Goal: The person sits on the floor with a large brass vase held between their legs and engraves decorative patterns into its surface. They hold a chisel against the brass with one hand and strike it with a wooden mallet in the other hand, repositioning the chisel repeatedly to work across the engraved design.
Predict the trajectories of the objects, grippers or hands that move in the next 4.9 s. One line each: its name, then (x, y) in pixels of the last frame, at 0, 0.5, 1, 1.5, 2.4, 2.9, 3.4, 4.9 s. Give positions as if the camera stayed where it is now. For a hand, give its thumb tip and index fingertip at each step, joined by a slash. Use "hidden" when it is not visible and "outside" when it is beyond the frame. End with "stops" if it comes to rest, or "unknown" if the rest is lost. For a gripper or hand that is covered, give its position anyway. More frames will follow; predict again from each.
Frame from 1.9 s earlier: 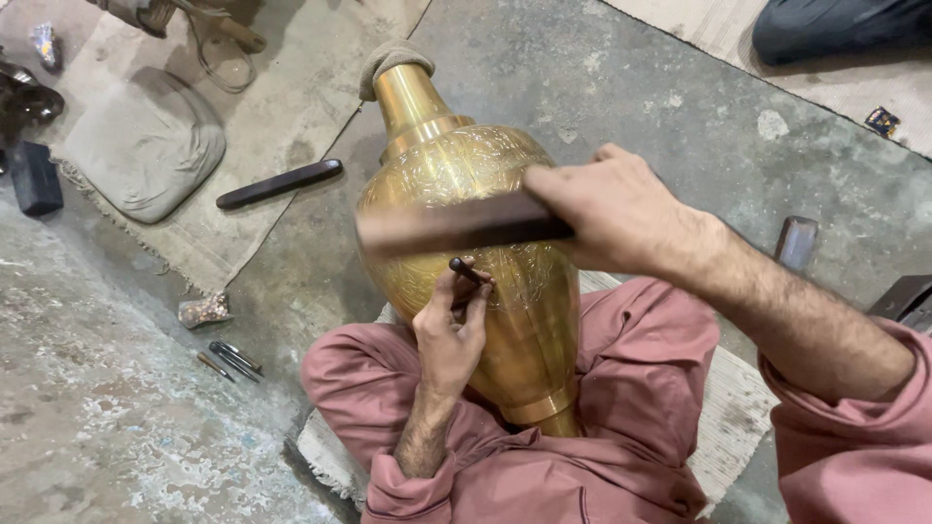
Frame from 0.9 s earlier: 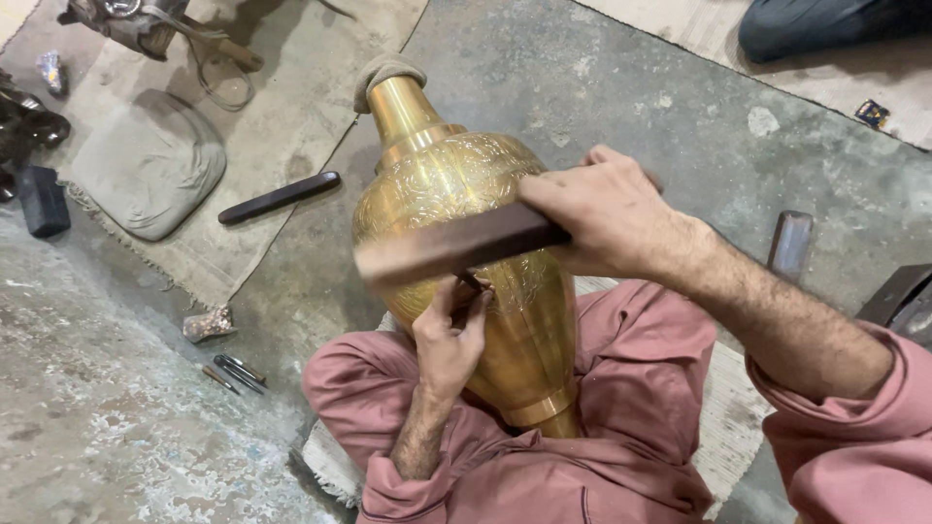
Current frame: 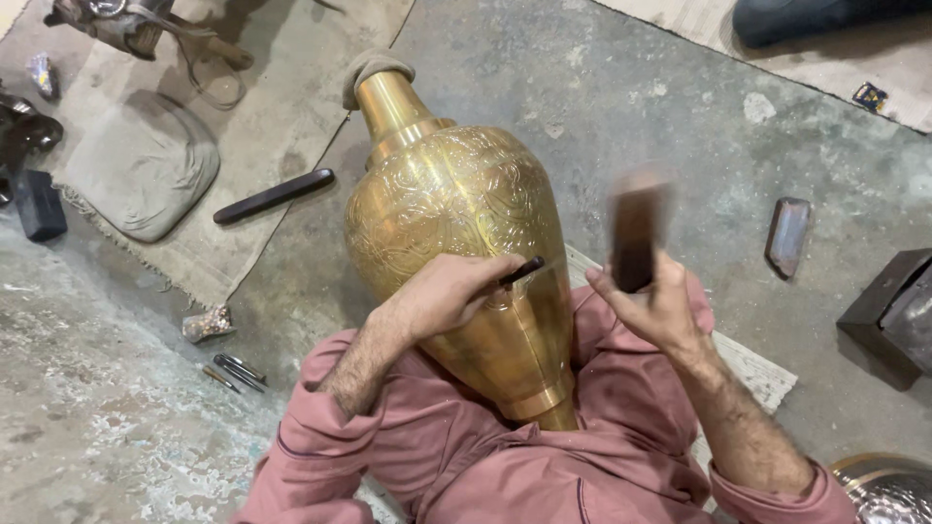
long wooden mallet stick: (635, 247) (575, 227) (564, 203) (541, 216) (628, 309) (611, 308) (573, 275) (523, 227)
small dark metal chisel: (520, 272) (468, 281) (460, 275) (476, 272) (532, 287) (538, 276) (488, 256) (480, 266)
left hand: (500, 298)/(521, 263) (475, 297)/(462, 272) (477, 292)/(460, 267) (479, 291)/(475, 273) (489, 296)/(542, 278) (490, 294)/(548, 267) (491, 283)/(485, 244) (475, 290)/(472, 252)
right hand: (591, 275)/(604, 246) (588, 223)/(580, 211) (575, 197)/(568, 187) (546, 218)/(545, 203) (595, 304)/(613, 291) (567, 318)/(591, 297) (589, 321)/(583, 264) (577, 231)/(569, 208)

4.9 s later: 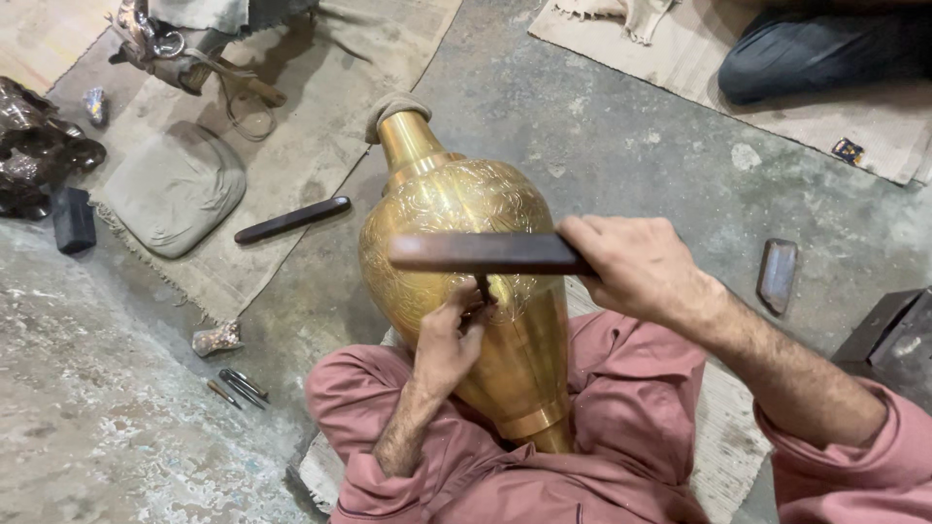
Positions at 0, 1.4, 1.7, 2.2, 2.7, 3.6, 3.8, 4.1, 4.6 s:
long wooden mallet stick: (524, 253) (496, 311) (478, 320) (500, 313) (489, 305) (479, 256) (488, 262) (477, 267) (504, 271)
left hand: (478, 313)/(476, 276) (489, 324)/(474, 317) (487, 325)/(478, 313) (496, 324)/(483, 315) (494, 324)/(489, 311) (487, 307)/(469, 286) (490, 310)/(467, 277) (490, 309)/(465, 279) (490, 309)/(480, 288)
right hand: (575, 258)/(567, 237) (522, 299)/(513, 276) (521, 298)/(516, 278) (527, 300)/(516, 277) (559, 283)/(542, 272) (542, 255)/(533, 237) (534, 255)/(528, 240) (541, 262)/(534, 247) (549, 258)/(542, 245)

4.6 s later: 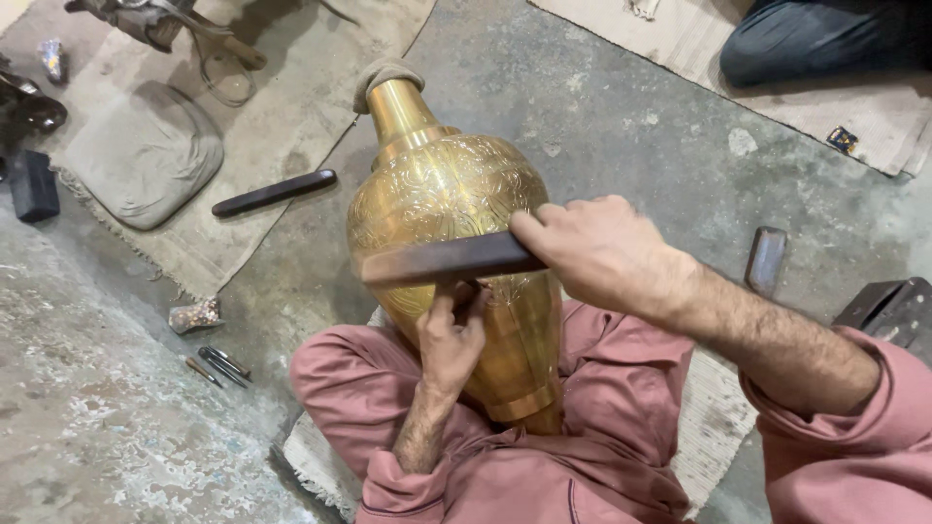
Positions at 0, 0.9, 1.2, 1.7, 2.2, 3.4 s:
long wooden mallet stick: (498, 253) (572, 225) (540, 226) (475, 221) (448, 280) (523, 219)
small dark metal chisel: (472, 285) (444, 269) (453, 266) (445, 295) hidden (481, 260)
left hand: (481, 291)/(472, 269) (464, 282)/(448, 258) (469, 281)/(457, 254) (475, 292)/(455, 281) (470, 293)/(452, 281) (472, 290)/(472, 250)
right hand: (545, 240)/(538, 227) (581, 271)/(587, 238) (581, 234)/(579, 213) (531, 225)/(513, 185) (486, 255)/(480, 237) (568, 237)/(558, 219)

